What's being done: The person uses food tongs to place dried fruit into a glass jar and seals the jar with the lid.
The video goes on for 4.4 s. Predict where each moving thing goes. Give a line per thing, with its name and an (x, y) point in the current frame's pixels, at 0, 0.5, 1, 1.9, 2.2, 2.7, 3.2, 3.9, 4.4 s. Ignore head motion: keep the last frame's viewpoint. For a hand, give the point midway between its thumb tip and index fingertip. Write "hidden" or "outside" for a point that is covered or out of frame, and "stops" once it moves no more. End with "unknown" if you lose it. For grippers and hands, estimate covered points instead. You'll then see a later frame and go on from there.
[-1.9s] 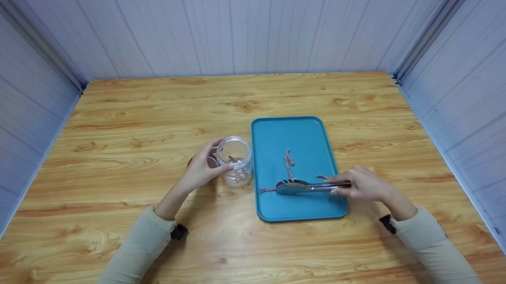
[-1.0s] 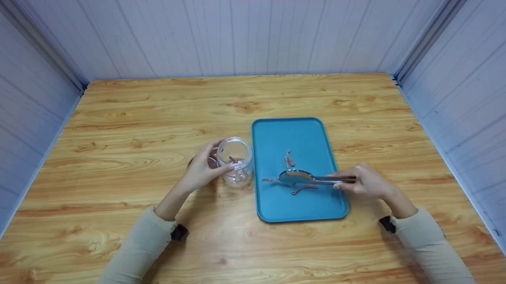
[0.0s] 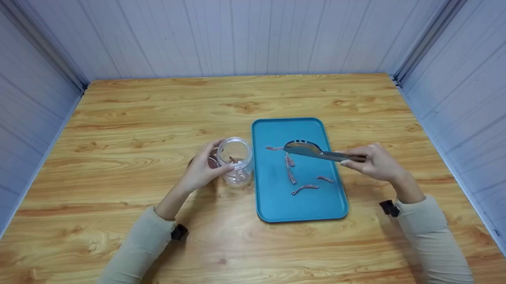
metal food tongs: (324, 154) (319, 145) (308, 142) (289, 144) (289, 144) (303, 139) (318, 144) (318, 153) (316, 155)
reddish dried fruit strip: (274, 148) (267, 140) (257, 139) (237, 149) hidden hidden hidden hidden hidden
right hand: (338, 159) (332, 149) (323, 146) (303, 146) (304, 146) (317, 144) (330, 149) (331, 161) (329, 162)

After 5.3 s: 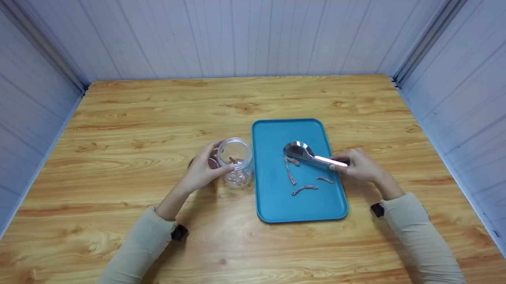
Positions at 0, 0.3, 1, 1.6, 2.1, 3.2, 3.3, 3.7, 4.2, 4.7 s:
metal food tongs: (314, 158) (316, 155) (316, 145) (305, 139) (291, 136) (266, 142) (267, 143) (283, 139) (302, 144) (311, 153)
reddish dried fruit strip: (293, 161) (294, 158) (290, 146) (279, 143) (263, 142) (232, 155) hidden hidden hidden hidden
right hand: (326, 164) (328, 161) (329, 151) (320, 145) (307, 142) (282, 148) (284, 148) (297, 147) (315, 149) (324, 157)

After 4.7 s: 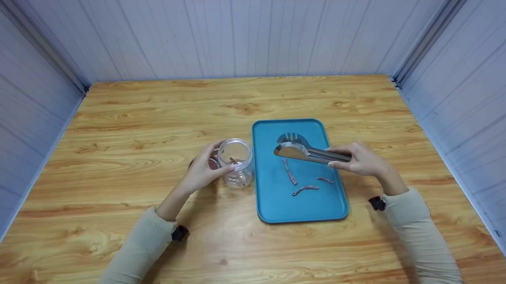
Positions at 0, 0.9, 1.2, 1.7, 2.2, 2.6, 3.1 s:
metal food tongs: (311, 154) (313, 162) (311, 164) (309, 166) (309, 167) (312, 165) (315, 156)
right hand: (324, 157) (325, 165) (324, 167) (322, 169) (323, 171) (325, 168) (328, 160)

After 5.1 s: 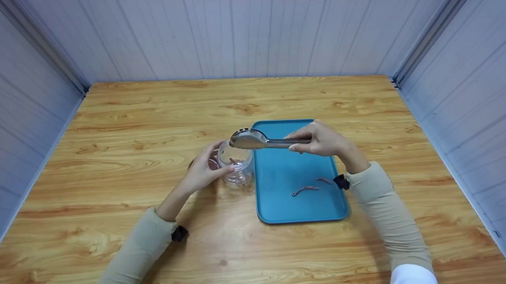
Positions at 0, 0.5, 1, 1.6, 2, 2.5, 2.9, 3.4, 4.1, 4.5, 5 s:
metal food tongs: (270, 142) (270, 143) (290, 141) (313, 149) (323, 159) (334, 174) (341, 184) (344, 187) (344, 189) (343, 184) (339, 173)
reddish dried fruit strip: (305, 189) (305, 189) (305, 189) (305, 189) (305, 189) (305, 189) (305, 189) (305, 189) (300, 188) (299, 182) (294, 171)
right hand: (284, 145) (284, 146) (304, 147) (326, 154) (335, 163) (347, 177) (353, 186) (359, 192) (358, 193) (358, 189) (353, 178)

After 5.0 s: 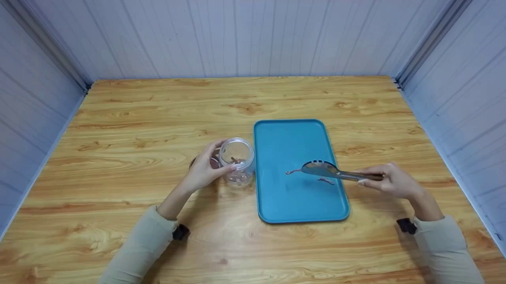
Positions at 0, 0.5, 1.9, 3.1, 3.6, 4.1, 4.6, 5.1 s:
metal food tongs: (341, 174) (334, 159) (290, 142) (309, 147) (325, 160) (336, 169) (352, 178) (357, 180)
reddish dried fruit strip: (296, 170) (288, 156) (245, 144) hidden hidden hidden hidden hidden
right hand: (355, 179) (349, 164) (305, 143) (322, 150) (337, 163) (349, 173) (365, 181) (372, 183)

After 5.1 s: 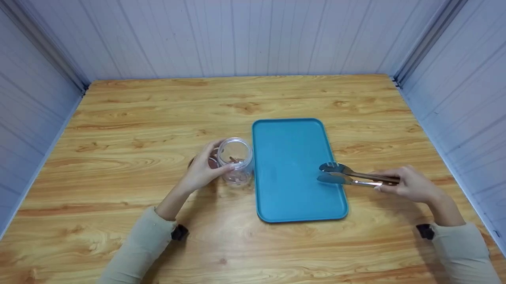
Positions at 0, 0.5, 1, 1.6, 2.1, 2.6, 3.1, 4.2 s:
metal food tongs: (356, 178) (356, 180) (356, 180) (353, 176) (344, 171) (331, 165) (324, 163) (321, 162)
reddish dried fruit strip: hidden hidden hidden (322, 177) (315, 171) (291, 166) hidden hidden
right hand: (370, 182) (373, 184) (371, 183) (367, 181) (357, 175) (343, 169) (337, 166) (333, 165)

